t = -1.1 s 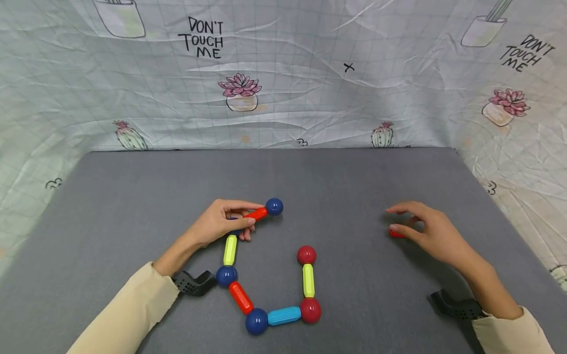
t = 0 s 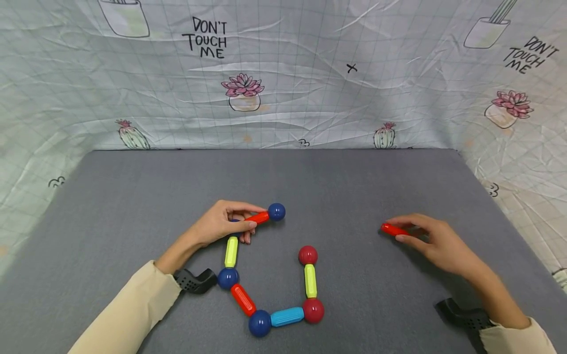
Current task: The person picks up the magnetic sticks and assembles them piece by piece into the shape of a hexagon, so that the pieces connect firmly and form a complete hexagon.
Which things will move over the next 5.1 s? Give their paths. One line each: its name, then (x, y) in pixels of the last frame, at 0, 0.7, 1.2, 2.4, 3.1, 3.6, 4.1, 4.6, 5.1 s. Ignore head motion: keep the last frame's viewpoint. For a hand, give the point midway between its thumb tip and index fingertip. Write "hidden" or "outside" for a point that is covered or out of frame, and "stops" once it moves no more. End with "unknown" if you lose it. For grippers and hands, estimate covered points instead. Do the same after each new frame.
red magnetic stick: (395, 231) (344, 229) (309, 231) (290, 229) (291, 232) (297, 225) (301, 204) (300, 202) (307, 211)
colorful magnetic stick-and-ball frame: (271, 269) (271, 270) (271, 270) (271, 271) (271, 270) (275, 258) (283, 235) (285, 233) (283, 239)
left hand: (258, 220) (258, 220) (258, 220) (258, 221) (259, 222) (259, 216) (258, 204) (258, 207) (250, 214)
right hand: (392, 232) (343, 232) (307, 232) (289, 228) (290, 230) (296, 222) (302, 204) (299, 201) (304, 212)

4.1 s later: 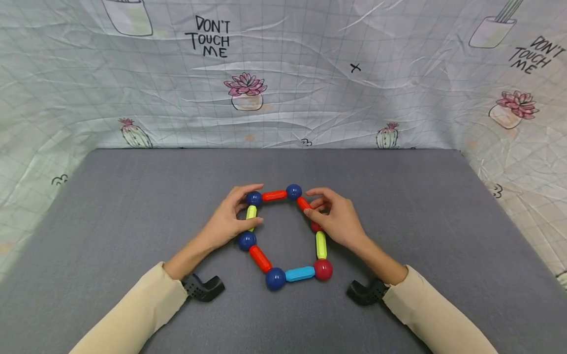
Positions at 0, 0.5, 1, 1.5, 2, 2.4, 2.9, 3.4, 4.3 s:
red magnetic stick: (304, 205) (302, 202) (308, 211) stops
left hand: (260, 204) (261, 207) (252, 213) (249, 224) stops
right hand: (304, 204) (301, 201) (307, 213) (309, 220) stops

